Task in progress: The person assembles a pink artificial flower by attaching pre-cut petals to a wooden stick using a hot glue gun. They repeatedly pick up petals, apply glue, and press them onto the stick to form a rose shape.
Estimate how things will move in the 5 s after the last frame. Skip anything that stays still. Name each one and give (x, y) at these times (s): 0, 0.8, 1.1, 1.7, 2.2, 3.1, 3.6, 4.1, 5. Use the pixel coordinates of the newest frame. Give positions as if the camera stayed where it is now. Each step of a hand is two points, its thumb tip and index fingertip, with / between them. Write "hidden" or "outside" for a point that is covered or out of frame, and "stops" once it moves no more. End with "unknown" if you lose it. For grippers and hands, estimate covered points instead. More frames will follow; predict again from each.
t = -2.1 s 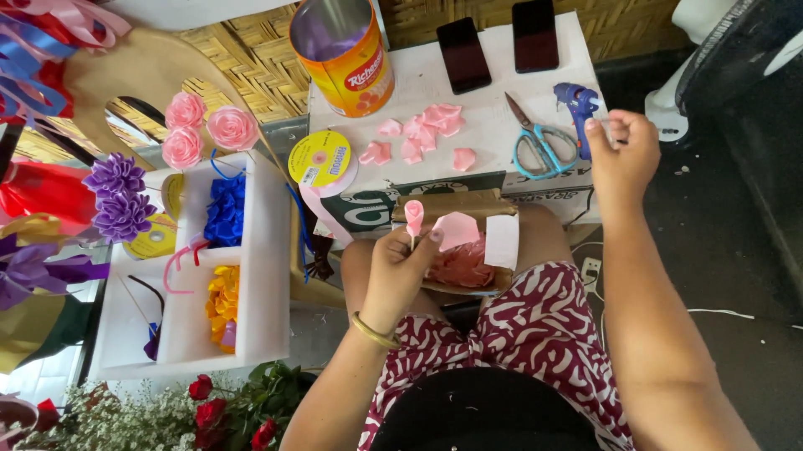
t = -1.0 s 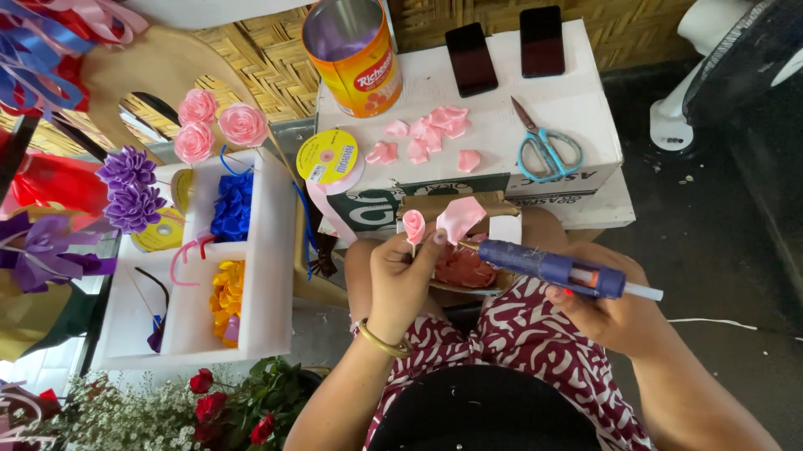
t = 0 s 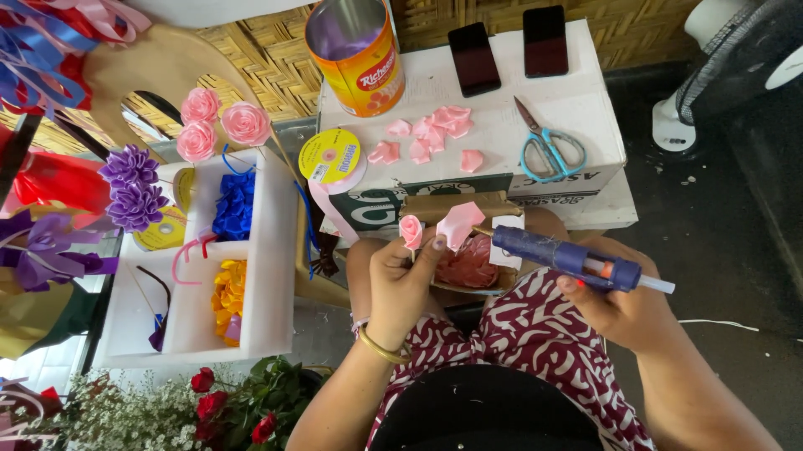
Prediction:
blue hot glue gun: (568, 259) (632, 119) (589, 108) (585, 115) stops
pink ribbon rose on a wooden stick: (410, 229) (434, 239) (461, 239) (477, 240) (471, 230) (476, 237) (458, 231) (485, 234) (491, 242)
pink ribbon petal: (459, 223) (481, 248) (504, 258) (510, 263) (503, 232) (499, 242) (479, 237) (511, 242) (513, 250)
left hand: (441, 242)/(443, 224) (458, 258)/(468, 252) (484, 261)/(491, 255) (483, 270)/(486, 270) (457, 257)/(466, 240) (459, 265)/(467, 245) (447, 260)/(454, 239) (469, 261)/(478, 242) (475, 263)/(480, 244)
right hand: (561, 282)/(568, 274) (622, 132)/(614, 145) (575, 116)/(591, 129) (516, 257)/(507, 259) (516, 234)/(506, 238) (514, 244)/(499, 228) outside outside (519, 264)/(509, 276)

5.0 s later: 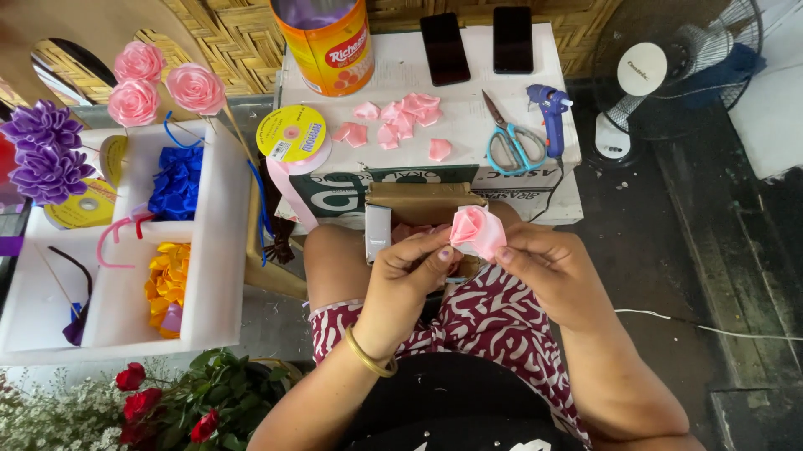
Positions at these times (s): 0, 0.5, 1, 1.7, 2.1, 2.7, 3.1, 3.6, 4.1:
pink ribbon rose on a wooden stick: (468, 227) (473, 229) (471, 231) (465, 232) (466, 234) (461, 241) (463, 240) (459, 251) (452, 249)
pink ribbon petal: (489, 236) (484, 235) (478, 234) (471, 235) hidden hidden hidden hidden hidden
left hand: (451, 248)/(457, 229) (449, 245)/(454, 226) (449, 244)/(454, 231) (450, 246)/(447, 234) (449, 250)/(444, 240) (446, 256)/(443, 246) (446, 264)/(439, 252) (447, 276)/(442, 269) (437, 277)/(436, 275)
right hand: (495, 250)/(485, 261) (483, 250)/(471, 259) (477, 248)/(464, 255) (465, 254)/(458, 254) (458, 253)/(458, 253) (438, 263)/(438, 259) (439, 266)/(439, 260) (441, 270)/(433, 253) (440, 268)/(433, 252)

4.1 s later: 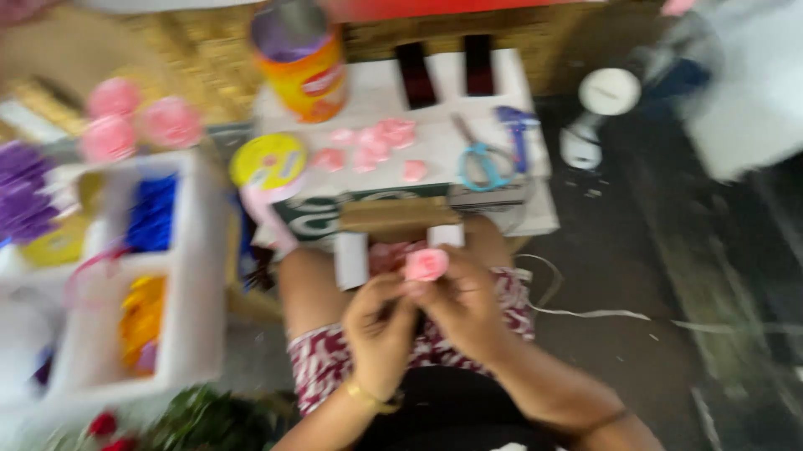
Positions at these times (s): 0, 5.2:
pink ribbon rose on a wooden stick: (427, 264) outside
right hand: (414, 283)/(408, 268) (771, 294)/(757, 287)

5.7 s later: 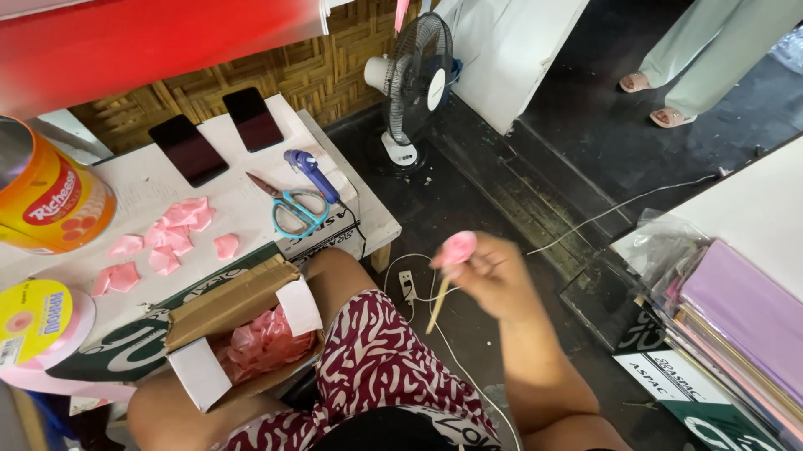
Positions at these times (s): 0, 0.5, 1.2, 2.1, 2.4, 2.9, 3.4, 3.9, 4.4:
pink ribbon rose on a wooden stick: (458, 249) (289, 389) (276, 394) (253, 381) (249, 359) (260, 392) (294, 364) (260, 377) (266, 376)
right hand: (445, 267)/(445, 262) (286, 409)/(271, 387) (267, 413)/(264, 402) (272, 427)/(256, 393) (285, 420)/(279, 410) (295, 423)/(291, 423) (290, 422)/(301, 420) (293, 406)/(304, 406) (290, 410)/(312, 410)

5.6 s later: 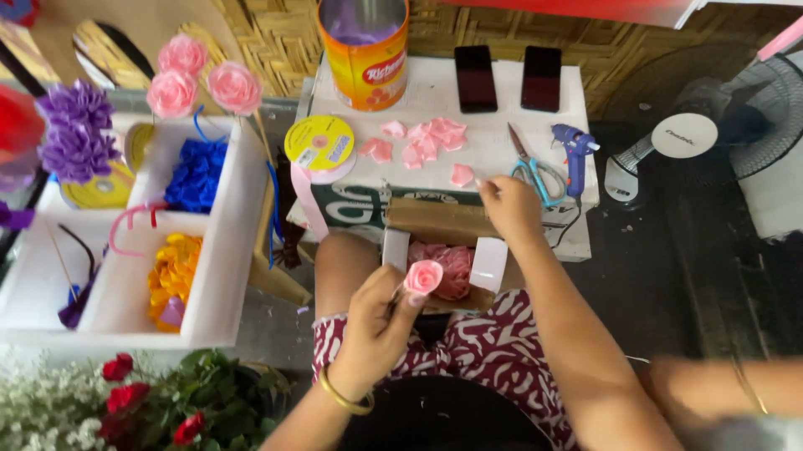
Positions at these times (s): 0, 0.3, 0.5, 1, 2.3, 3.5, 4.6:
blue hot glue gun: (575, 152) (575, 152) (575, 152) (575, 152) (561, 292) (585, 265) (579, 171)
pink ribbon rose on a wooden stick: (423, 278) (382, 296) (398, 239) (401, 221) (404, 240) (405, 255) (463, 278)
pink ribbon petal: (462, 174) (454, 172) (450, 196) (458, 238) (475, 228) (481, 240) (498, 317)
left hand: (419, 290)/(400, 313) (405, 275)/(418, 262) (417, 251)/(412, 240) (448, 241)/(449, 245) (455, 244)/(461, 236) (459, 254)/(465, 251) (478, 308)/(481, 317)
right hand: (478, 184)/(491, 205) (456, 175)/(465, 170) (450, 205)/(454, 202) (589, 159)/(600, 167) (546, 313)/(546, 297) (564, 284)/(567, 281) (497, 307)/(497, 307)

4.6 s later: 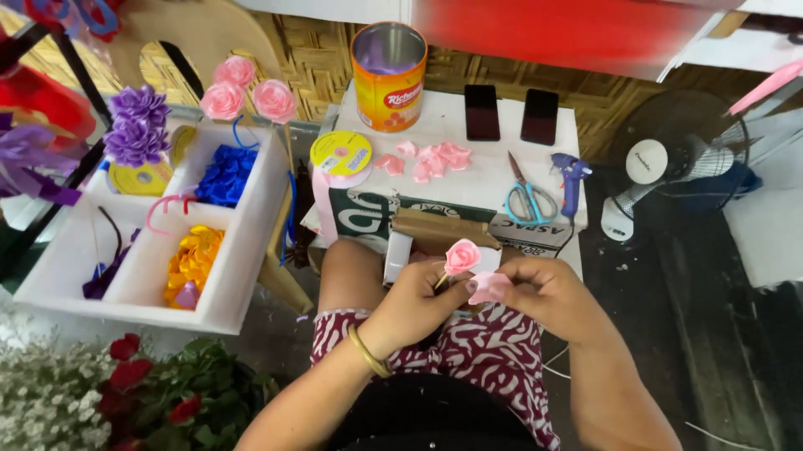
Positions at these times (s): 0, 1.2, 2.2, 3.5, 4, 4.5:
pink ribbon rose on a wooden stick: (462, 257) (466, 262) (472, 260) (475, 267) (475, 277) (491, 282)
pink ribbon petal: (489, 288) (493, 277) (501, 270) (482, 270) hidden hidden
left hand: (473, 282)/(475, 291) (441, 302)/(457, 272) (444, 297)/(458, 268) (444, 297)/(452, 274) (453, 290)/(450, 278) (454, 304)/(448, 299)
right hand: (490, 289)/(490, 290) (485, 272)/(493, 287) (511, 283)/(497, 284) (472, 292)/(464, 286) (462, 296)/(469, 289) (484, 297)/(479, 273)

